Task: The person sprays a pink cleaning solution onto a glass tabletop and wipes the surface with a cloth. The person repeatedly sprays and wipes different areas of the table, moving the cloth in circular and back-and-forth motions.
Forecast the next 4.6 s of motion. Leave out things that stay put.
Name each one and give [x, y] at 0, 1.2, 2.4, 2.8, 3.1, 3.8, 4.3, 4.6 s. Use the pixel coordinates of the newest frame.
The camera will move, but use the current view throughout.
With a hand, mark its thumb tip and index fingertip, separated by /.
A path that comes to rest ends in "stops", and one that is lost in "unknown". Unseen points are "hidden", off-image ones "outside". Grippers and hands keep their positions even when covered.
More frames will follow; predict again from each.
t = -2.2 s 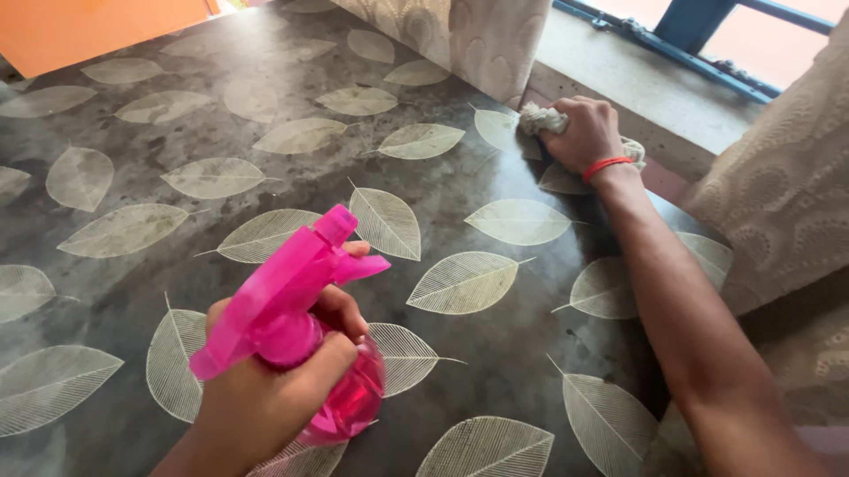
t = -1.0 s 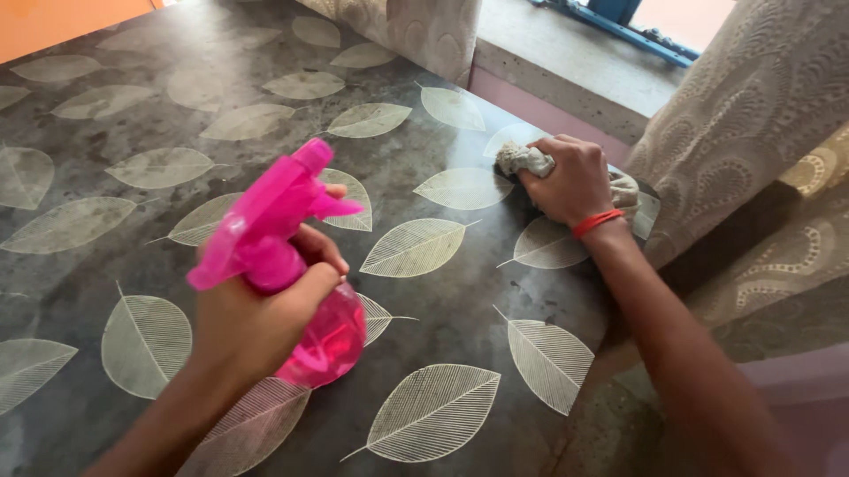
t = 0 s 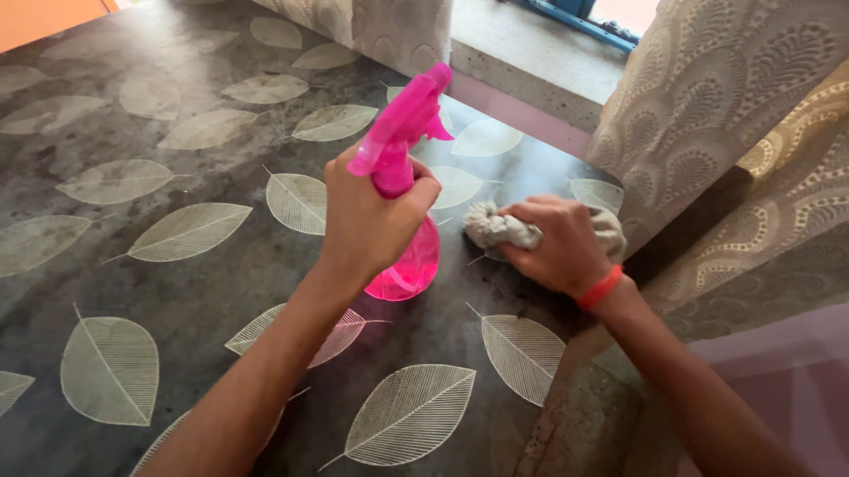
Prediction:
pink spray bottle: [397, 183] [400, 189] [407, 182] [409, 184] [413, 184] [415, 183] [397, 182] [397, 176]
bunched off-white cloth: [533, 232] [577, 164] [597, 196] [598, 179] [573, 234] [540, 295] [507, 229] [511, 280]
left hand: [425, 178]/[422, 169] [428, 185]/[426, 179] [436, 182]/[433, 175] [437, 180]/[432, 171] [439, 182]/[433, 174] [446, 177]/[439, 177] [430, 177]/[422, 178] [428, 175]/[421, 175]
right hand: [499, 241]/[499, 217] [543, 172]/[551, 148] [564, 199]/[576, 175] [563, 175]/[572, 159] [544, 237]/[544, 213] [502, 311]/[496, 281] [471, 243]/[450, 217] [472, 299]/[456, 284]

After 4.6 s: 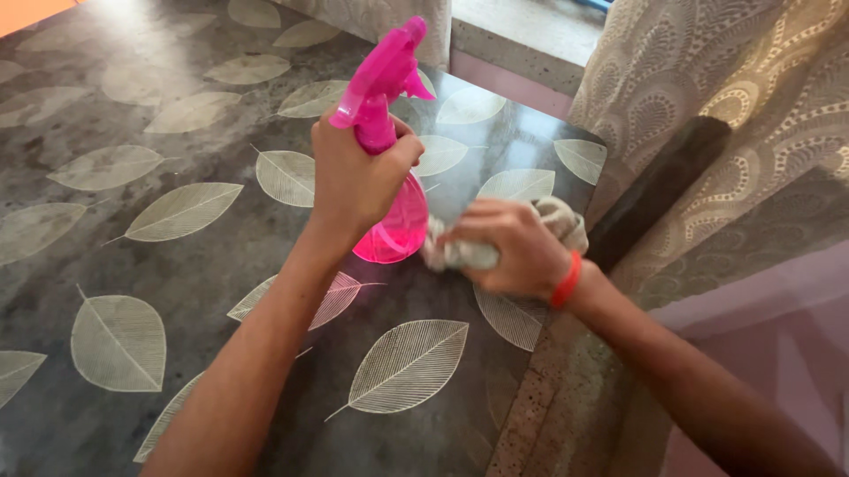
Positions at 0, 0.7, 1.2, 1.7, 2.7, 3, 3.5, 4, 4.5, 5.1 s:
pink spray bottle: [381, 140] [384, 140] [389, 141] [391, 139] [395, 140] [402, 139] [403, 142] [401, 144] [363, 234] [339, 317]
bunched off-white cloth: [496, 244] [500, 244] [508, 216] [539, 207] [550, 226] [595, 135] [565, 165] [545, 190] [546, 168] [550, 168]
left hand: [411, 138]/[405, 139] [413, 137]/[405, 135] [415, 137]/[408, 131] [417, 136]/[412, 130] [420, 136]/[415, 126] [427, 133]/[423, 127] [429, 138]/[424, 124] [425, 140]/[430, 95] [395, 232]/[413, 207] [392, 308]/[402, 291]
right hand: [458, 264]/[442, 249] [475, 264]/[451, 249] [477, 225]/[474, 205] [519, 217]/[509, 196] [524, 231]/[516, 205] [568, 128]/[576, 116] [529, 165]/[536, 150] [513, 189]/[514, 167] [511, 157]/[520, 146] [512, 156]/[523, 144]

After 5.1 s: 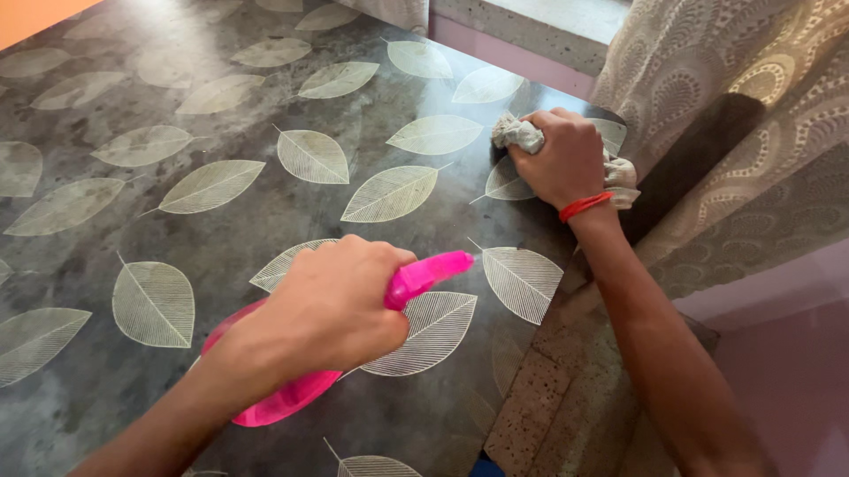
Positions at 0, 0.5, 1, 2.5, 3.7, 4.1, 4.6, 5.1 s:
pink spray bottle: [332, 334] [329, 339] [317, 319] [201, 322] [199, 319] [203, 325] [198, 320] [211, 325]
bunched off-white cloth: [552, 148] [550, 149] [549, 148] [559, 194] [572, 239] [582, 201] [517, 277] [499, 255]
left hand: [386, 320]/[397, 300] [388, 337]/[395, 314] [350, 312]/[369, 276] [253, 329]/[258, 269] [255, 332]/[270, 286] [259, 337]/[271, 273] [257, 333]/[269, 279] [266, 331]/[277, 268]
right hand: [510, 139]/[522, 124] [509, 140]/[520, 127] [506, 141]/[516, 125] [519, 189]/[520, 169] [534, 237]/[534, 217] [552, 202]/[557, 179] [480, 287]/[469, 264] [456, 259]/[448, 232]

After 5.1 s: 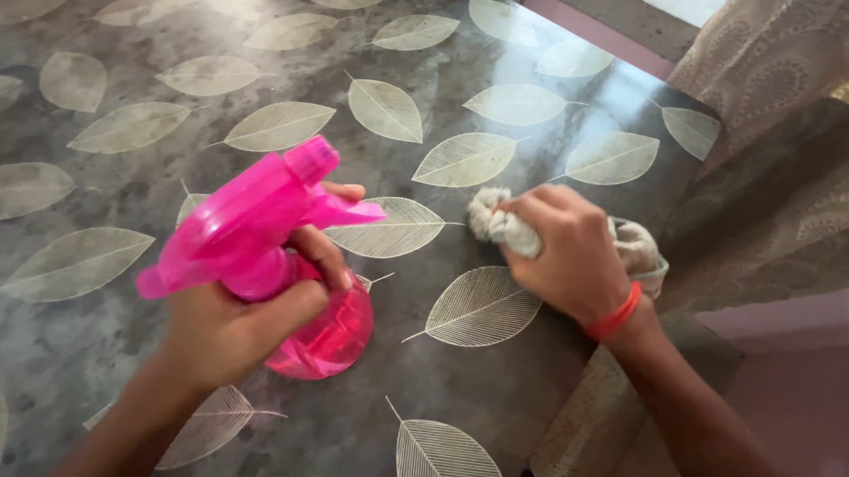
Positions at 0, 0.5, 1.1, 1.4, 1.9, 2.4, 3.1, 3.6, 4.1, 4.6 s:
pink spray bottle: [269, 272] [283, 269] [283, 274] [282, 276] [287, 276] [290, 281] [284, 279] [285, 272] [261, 305] [147, 332]
bunched off-white cloth: [549, 238] [524, 237] [499, 225] [488, 283] [541, 211] [558, 275] [666, 99] [561, 161] [456, 121] [457, 98]
left hand: [320, 285]/[339, 222] [328, 284]/[347, 255] [332, 286]/[358, 227] [329, 291]/[342, 272] [334, 294]/[351, 255] [341, 300]/[360, 257] [334, 297]/[357, 254] [339, 289]/[352, 243] [297, 319]/[351, 236] [197, 305]/[230, 250]
right hand: [503, 238]/[499, 210] [478, 236]/[468, 209] [450, 233]/[446, 207] [453, 302]/[437, 271] [492, 214]/[497, 183] [517, 284]/[515, 253] [637, 100]/[655, 86] [526, 172]/[528, 140] [426, 127]/[420, 98] [421, 92]/[427, 71]

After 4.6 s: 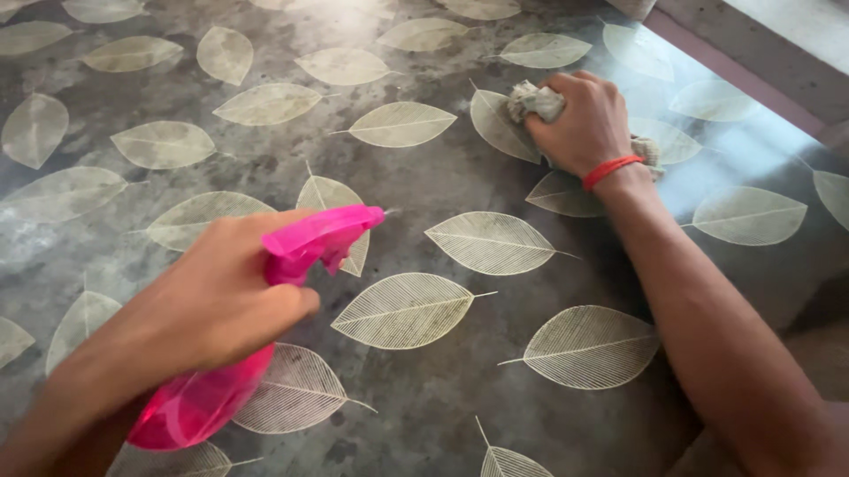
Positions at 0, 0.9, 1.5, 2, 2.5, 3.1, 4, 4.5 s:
pink spray bottle: [259, 315] [258, 223] [260, 216] [260, 216] [260, 218] [266, 216] [260, 220] [254, 220]
bunched off-white cloth: [568, 122] [491, 185] [500, 175] [501, 173] [491, 193] [477, 211] [495, 177] [476, 204]
left hand: [303, 297]/[337, 249] [313, 229]/[332, 150] [323, 218]/[324, 153] [322, 219]/[322, 151] [324, 222]/[321, 153] [331, 219]/[329, 155] [325, 226]/[325, 160] [321, 225]/[318, 161]
right hand: [530, 112]/[540, 91] [461, 201]/[447, 171] [470, 185]/[458, 154] [468, 185]/[456, 152] [460, 209]/[448, 176] [447, 225]/[431, 194] [468, 184]/[451, 154] [447, 220]/[427, 192]

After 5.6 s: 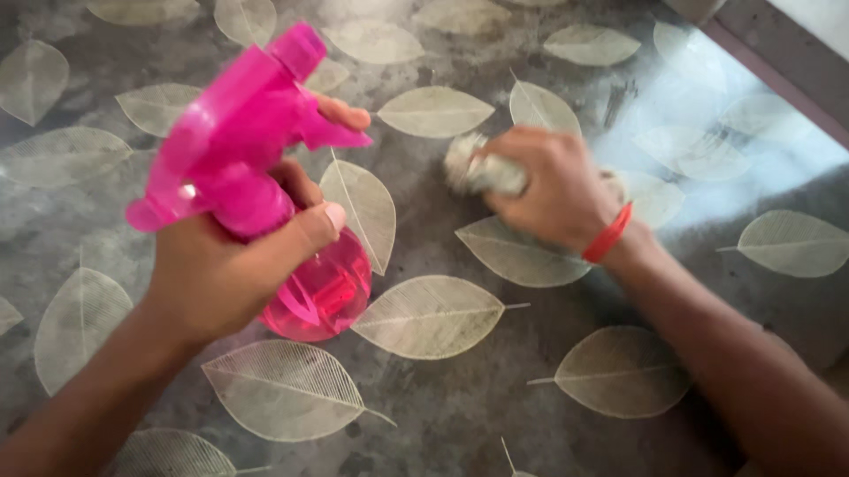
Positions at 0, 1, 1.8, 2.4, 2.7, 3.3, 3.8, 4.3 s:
pink spray bottle: [263, 207] [279, 214] [284, 212] [286, 212] [276, 207] [270, 196] [284, 193] [284, 199]
bunched off-white cloth: [520, 176] [508, 188] [485, 158] [494, 154] [461, 192] [471, 235] [517, 193] [512, 273]
left hand: [333, 219]/[342, 143] [343, 221]/[351, 152] [350, 212]/[354, 154] [348, 212]/[346, 174] [342, 216]/[349, 156] [330, 186]/[338, 125] [348, 190]/[339, 181] [345, 193]/[337, 173]
right hand: [494, 189]/[482, 157] [482, 202]/[465, 173] [443, 166]/[450, 151] [452, 159]/[453, 132] [434, 211]/[415, 184] [446, 263]/[421, 240] [480, 211]/[472, 179] [489, 312]/[453, 284]

